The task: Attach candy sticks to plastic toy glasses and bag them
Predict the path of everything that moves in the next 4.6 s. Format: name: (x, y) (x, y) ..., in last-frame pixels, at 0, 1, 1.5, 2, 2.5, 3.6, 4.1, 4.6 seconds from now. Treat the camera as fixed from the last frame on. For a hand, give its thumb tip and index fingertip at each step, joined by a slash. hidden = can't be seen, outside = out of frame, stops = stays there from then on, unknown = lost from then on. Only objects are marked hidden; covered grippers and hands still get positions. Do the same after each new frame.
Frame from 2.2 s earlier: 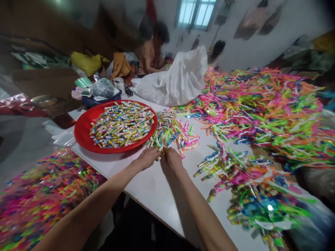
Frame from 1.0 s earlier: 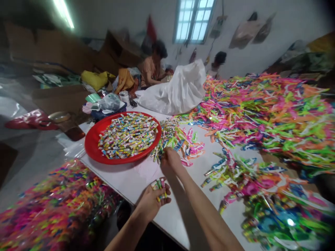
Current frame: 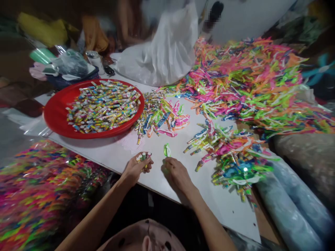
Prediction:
bunch of candy sticks: (143, 160) (156, 171) (161, 175) (150, 165) (145, 146) (143, 161) (149, 158) (154, 166)
green toy glasses: (167, 151) (176, 150) (181, 158) hidden hidden hidden hidden hidden
blue toy glasses: hidden hidden hidden hidden hidden (145, 151) (165, 154) (177, 147)
left hand: (153, 158)/(151, 157) (166, 174)/(165, 171) (171, 173)/(170, 173) (157, 164)/(156, 163) (151, 147)/(149, 145) (151, 159)/(148, 162) (158, 158)/(157, 154) (164, 169)/(164, 163)
right hand: (167, 166)/(162, 164) (169, 157)/(170, 158) (181, 158)/(185, 167) (147, 129)/(145, 125) (152, 142)/(149, 142) (158, 166)/(153, 165) (160, 165)/(163, 166) (167, 155)/(168, 157)

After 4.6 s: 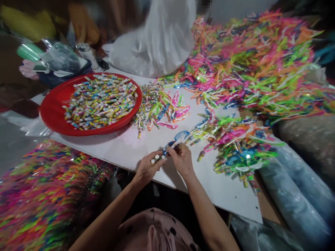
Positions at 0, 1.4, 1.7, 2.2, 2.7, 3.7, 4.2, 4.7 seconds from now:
bunch of candy sticks: (155, 159) (159, 148) (159, 154) (164, 159) (175, 159) hidden hidden hidden
pink toy glasses: hidden (173, 132) (182, 135) (182, 139) (204, 140) hidden hidden hidden
left hand: (165, 161)/(165, 155) (164, 146)/(165, 147) (166, 154)/(166, 152) (172, 156)/(172, 155) (178, 156)/(177, 156) unknown
right hand: (168, 147)/(169, 149) (175, 143)/(179, 145) (171, 141)/(173, 142) (175, 144)/(176, 144) (200, 144)/(202, 147) unknown

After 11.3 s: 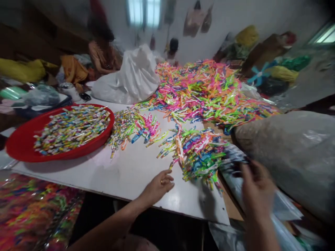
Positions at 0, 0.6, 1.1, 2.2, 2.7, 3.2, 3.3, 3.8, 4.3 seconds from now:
black plastic grid holder: (235, 160) (140, 177) (142, 179) (143, 176) (148, 174) stops
yellow-green toy glasses: hidden (149, 136) (141, 151) (122, 148) stops
orange toy glasses: hidden hidden hidden (142, 157) (123, 156) (125, 154) stops
blue toy glasses: hidden hidden hidden hidden hidden hidden hidden (148, 148) (148, 165)
left hand: (173, 185)/(173, 174) (130, 172)/(128, 164) (141, 191)/(143, 182) (140, 182)/(137, 181) (134, 176)/(133, 163) (136, 149)/(138, 142) (138, 150)/(139, 142) (142, 143)/(145, 142) (141, 143)/(143, 144)
right hand: (238, 166)/(237, 159) (148, 146)/(149, 147) (141, 164)/(141, 164) (143, 167)/(143, 166) (141, 170)/(140, 168) (161, 143)/(160, 142) (156, 146)/(156, 146) (154, 157)/(156, 152) (144, 173)/(143, 172)

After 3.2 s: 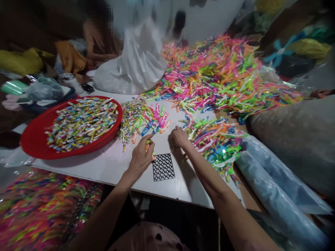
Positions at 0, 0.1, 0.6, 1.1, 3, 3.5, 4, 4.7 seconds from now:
black plastic grid holder: (163, 167) (163, 167) (163, 167) (163, 167) (168, 165) (164, 163) (162, 162) (161, 156)
blue toy glasses: hidden hidden (163, 144) (164, 163) (140, 146) stops
yellow-green toy glasses: hidden hidden hidden hidden (157, 170) (168, 166) (143, 156) (143, 156)
left hand: (153, 145)/(154, 137) (154, 146)/(155, 136) (159, 138)/(160, 137) (157, 138)/(159, 138) (158, 174)/(160, 161) (159, 177)/(157, 163) (157, 173)/(153, 160) (156, 169)/(154, 158)
right hand: (175, 136)/(173, 135) (169, 139)/(169, 139) (168, 151)/(170, 145) (159, 167)/(158, 165) (162, 167)/(159, 167) (162, 167)/(162, 167) (172, 155)/(171, 151) unknown

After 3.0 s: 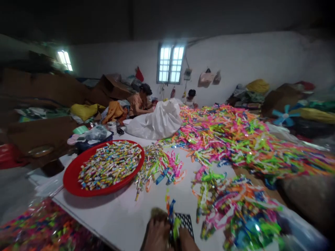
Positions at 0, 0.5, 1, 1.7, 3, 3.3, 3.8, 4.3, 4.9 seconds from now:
black plastic grid holder: (182, 228) (178, 224) (175, 221) (175, 212) (171, 214) (168, 217) (170, 218) (171, 218) hidden
yellow-green toy glasses: (176, 227) (188, 223) (163, 206) stops
yellow-green toy glasses: hidden hidden (201, 195) hidden (162, 216) stops
blue toy glasses: hidden hidden hidden hidden (196, 199) (178, 209) (188, 222) (159, 228) (159, 228)
pink toy glasses: hidden hidden hidden hidden hidden hidden hidden (206, 218) (182, 201)
left hand: (169, 240)/(171, 220) (170, 246)/(169, 222) (169, 239)/(165, 216) (167, 231)/(166, 213) (164, 232)/(167, 218) (163, 237)/(164, 216) unknown
right hand: (175, 228)/(171, 228) (175, 229)/(175, 228) (187, 212)/(186, 207) unknown

